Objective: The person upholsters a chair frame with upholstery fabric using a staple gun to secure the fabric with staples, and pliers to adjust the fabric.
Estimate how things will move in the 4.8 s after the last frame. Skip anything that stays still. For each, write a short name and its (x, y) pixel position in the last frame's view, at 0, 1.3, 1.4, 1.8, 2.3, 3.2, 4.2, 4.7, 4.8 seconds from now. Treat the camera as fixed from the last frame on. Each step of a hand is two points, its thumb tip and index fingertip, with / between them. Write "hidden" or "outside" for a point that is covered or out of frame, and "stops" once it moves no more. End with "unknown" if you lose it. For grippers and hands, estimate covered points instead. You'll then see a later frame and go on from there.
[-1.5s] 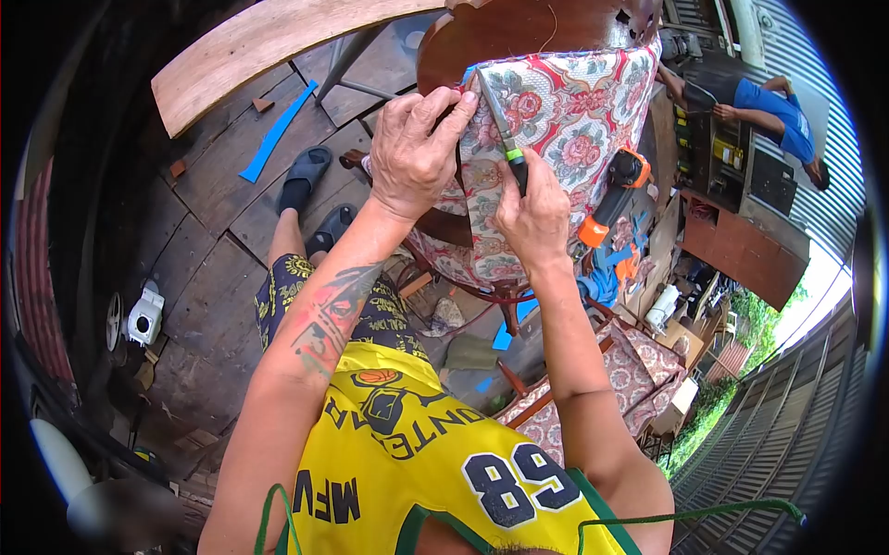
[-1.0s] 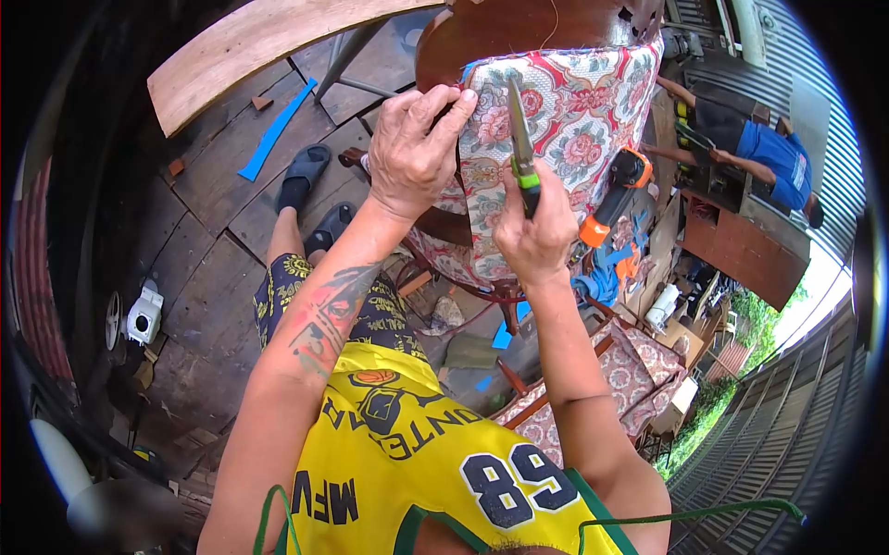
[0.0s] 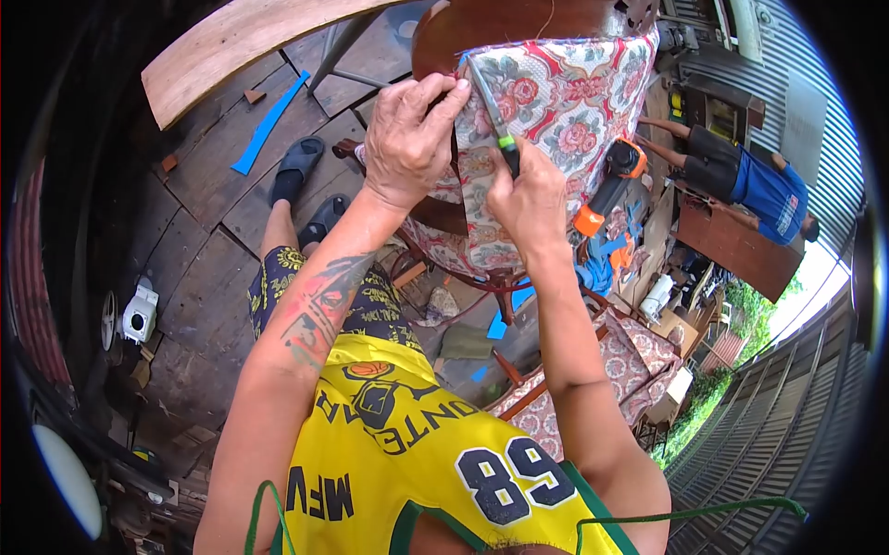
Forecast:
green-handled long-nose pliers: (501, 129) (556, 163) (567, 141) (593, 112) (561, 87) outside stops
floral upholstery fabric: (563, 125) (549, 123) (551, 116) (533, 144) (513, 163) (549, 122) (535, 104) (553, 135) (553, 135)
left hand: (444, 117)/(467, 89) (478, 69)/(451, 74) (473, 61)/(431, 81) (461, 68)/(416, 67) (458, 69)/(415, 65) (408, 148)/(398, 141) (456, 62)/(440, 89) (555, 100)/(587, 52) (556, 101)/(587, 48)
right hand: (503, 166)/(512, 142) (515, 153)/(511, 150) (535, 132)/(527, 124) (523, 84)/(547, 63) (484, 62)/(505, 37) (258, 24)/(288, 22) (568, 183)/(568, 173) (640, 224)/(641, 222) (637, 204)/(637, 201)

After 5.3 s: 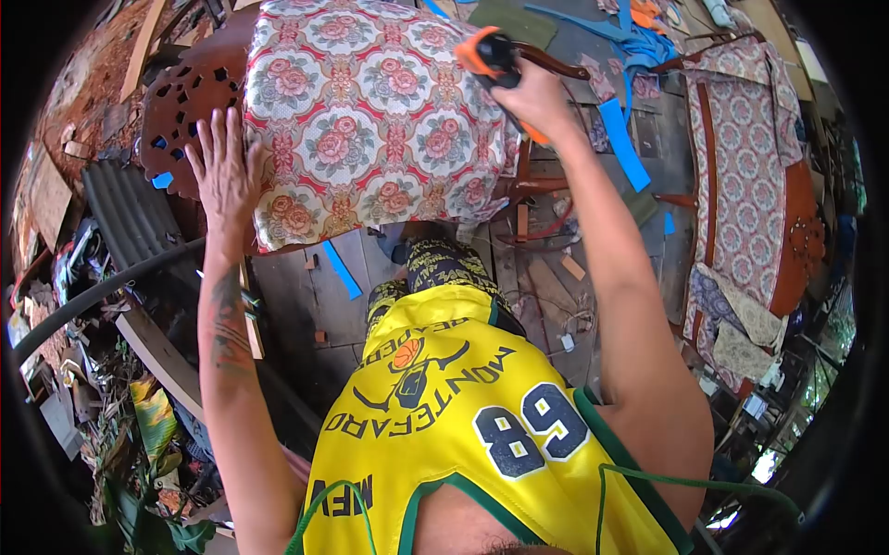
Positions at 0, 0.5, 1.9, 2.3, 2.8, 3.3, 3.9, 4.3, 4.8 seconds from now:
orange and black staple gun: (500, 72) (658, 303) (685, 322) (692, 202) (682, 149) (680, 123) (676, 119) stops
floral upholstery fabric: (368, 122) (368, 122) (375, 116) (385, 129) (395, 117) (410, 107) (392, 103) (375, 99) (376, 101)
left hand: (258, 141)/(232, 107) (353, 67)/(338, 35) (506, 106)/(481, 73) (504, 120)/(483, 94) (476, 93)/(468, 90) (500, 110)/(495, 95) (472, 90)/(462, 93) (493, 101)/(486, 88) (494, 94)/(484, 87)
right hand: (488, 90)/(503, 62) (648, 297)/(653, 300) (678, 319)/(682, 320) (687, 211)/(689, 210) (680, 155)/(682, 155) (682, 136)/(684, 135) stops

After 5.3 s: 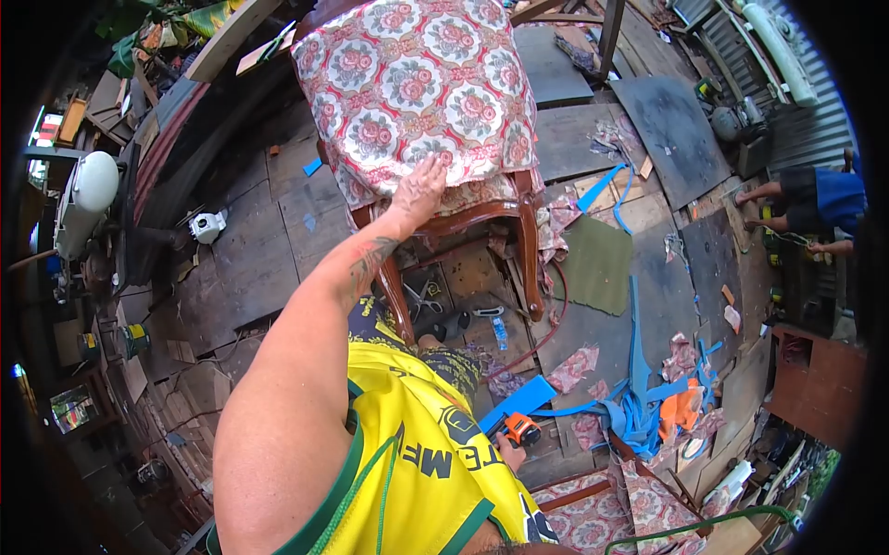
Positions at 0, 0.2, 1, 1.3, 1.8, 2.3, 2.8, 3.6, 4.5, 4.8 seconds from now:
orange and black staple gun: (518, 430) (517, 425) (526, 432) (524, 429) (535, 420) (530, 422) (532, 427) (520, 429) (513, 433) (505, 424)
floral upholstery fabric: (413, 87) (412, 88) (433, 123) (424, 128) (414, 100) (416, 101) (416, 99) (415, 105) (413, 108) (410, 113)
left hand: (433, 186)/(441, 166) (435, 190)/(440, 168) (421, 154)/(434, 128) (438, 228)/(444, 202) (433, 181)/(427, 151) (425, 176)/(424, 145) (350, 193)/(340, 209) (337, 180)/(337, 184) (422, 163)/(429, 132) (434, 188)/(431, 147)
right hand: (499, 433)/(504, 436) (498, 429)/(502, 433) (506, 435)/(509, 441) (507, 431)/(511, 437) (517, 423)/(522, 427) (509, 426)/(512, 430) (511, 433)/(515, 437) (500, 434)/(506, 439) (497, 434)/(500, 438) (490, 424)/(494, 427)

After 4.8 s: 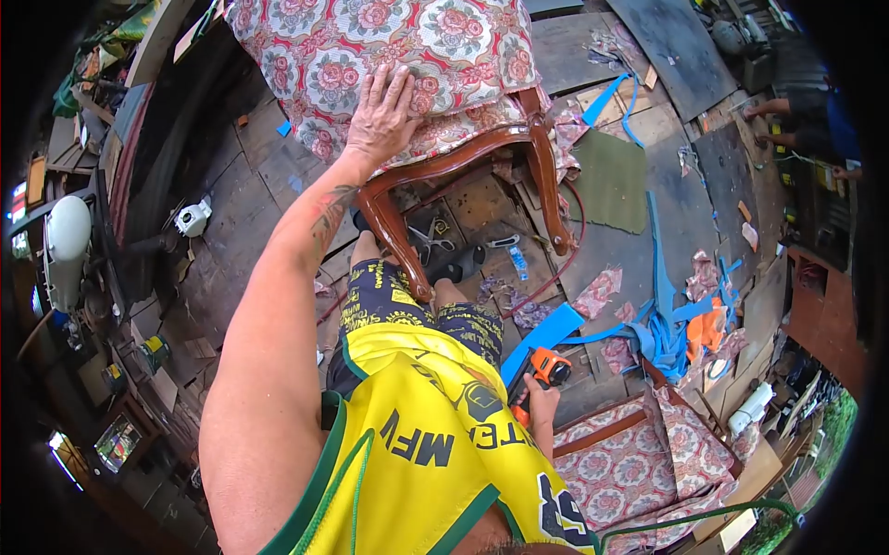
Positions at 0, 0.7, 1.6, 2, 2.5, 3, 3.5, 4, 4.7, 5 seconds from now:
orange and black staple gun: (542, 375) (542, 389) (527, 294) (554, 217) (472, 132) (459, 125) (484, 170) (534, 272) (524, 318) (533, 296)
floral upholstery fabric: (378, 42) (378, 46) (365, 43) (361, 49) (356, 59) (358, 61) (363, 60) (375, 52) (398, 35) (391, 52)
left hand: (425, 124)/(412, 76) (403, 80)/(404, 50) (402, 86)/(418, 59) (402, 92)/(417, 68) (403, 99)/(417, 74) (404, 101)/(416, 77) (405, 102)/(415, 79) (410, 100)/(422, 81) (377, 67)/(383, 63) (410, 104)/(419, 89)
right hand: (526, 376)/(530, 379) (529, 387)/(533, 392) (505, 297)/(516, 296) (531, 239)/(540, 237) (445, 150)/(459, 141) (431, 144)/(446, 134) (457, 191)/(469, 179) (507, 274)/(521, 273) (504, 321)/(514, 321) (511, 298)/(525, 296)

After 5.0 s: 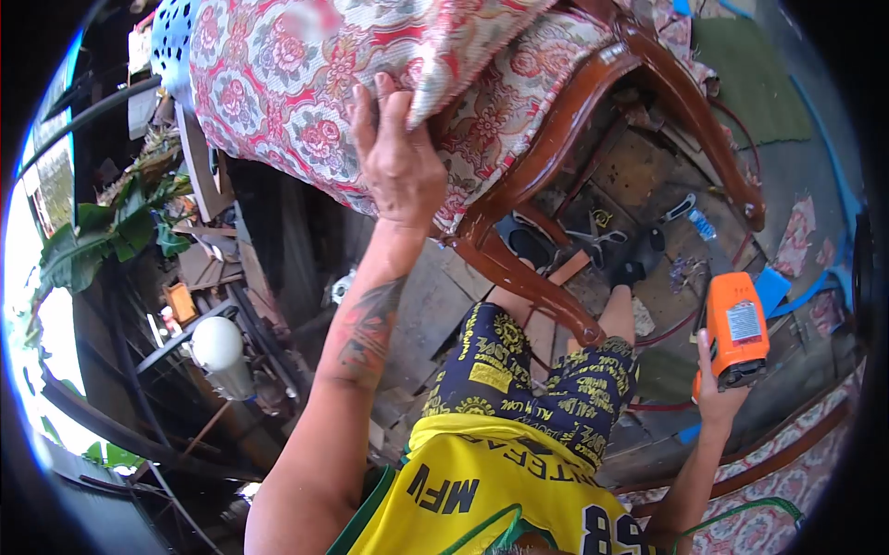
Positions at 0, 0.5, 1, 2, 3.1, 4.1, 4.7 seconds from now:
orange and black staple gun: (733, 330) (647, 211) (465, 105) (438, 87) (416, 107) (683, 407) (651, 333)
floral upholstery fabric: (320, 76) (339, 110) (346, 114) (366, 119) (345, 114) (286, 55) (319, 96)
left hand: (412, 115)/(406, 88) (442, 129)/(406, 94) (445, 131)/(412, 93) (447, 135)/(426, 100) (439, 136)/(415, 95) (319, 88)/(336, 78) (391, 134)/(377, 93)
right hand: (703, 341)/(723, 332) (614, 268)/(596, 235) (493, 179)/(438, 154) (437, 162)/(442, 122) (408, 174)/(424, 137) (660, 413)/(684, 412) (626, 382)/(648, 347)

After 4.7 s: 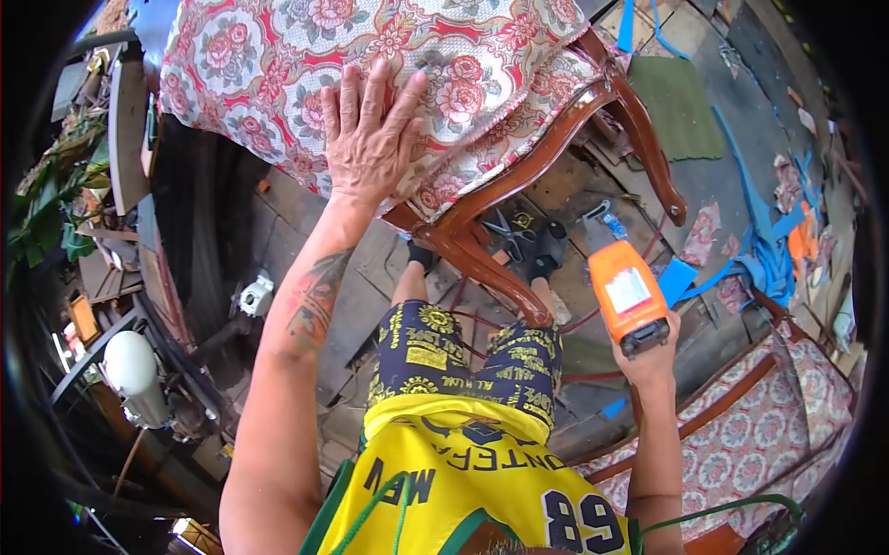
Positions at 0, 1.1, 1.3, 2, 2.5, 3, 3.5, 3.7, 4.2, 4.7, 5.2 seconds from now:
orange and black staple gun: (625, 291) (490, 120) (498, 114) (470, 111) (478, 111) (586, 171) (633, 321) (635, 330) (628, 300) (552, 213) (511, 175)
floral upholstery fabric: (354, 62) (335, 91) (338, 93) (339, 97) (340, 99) (343, 85) (343, 55) (343, 22) (365, 67) (351, 91) (335, 90)
left hand: (417, 117)/(419, 76) (425, 127)/(416, 92) (428, 130)/(417, 95) unknown
right hand: (609, 332)/(625, 301) (481, 182)/(463, 144) (509, 187)/(457, 152) (455, 169)/(448, 138) (469, 170)/(445, 144) (550, 214)/(554, 192) (605, 334)/(622, 324) (610, 343)/(625, 335) (608, 325)/(620, 314) (533, 268)/(540, 234) (497, 225)/(496, 205)

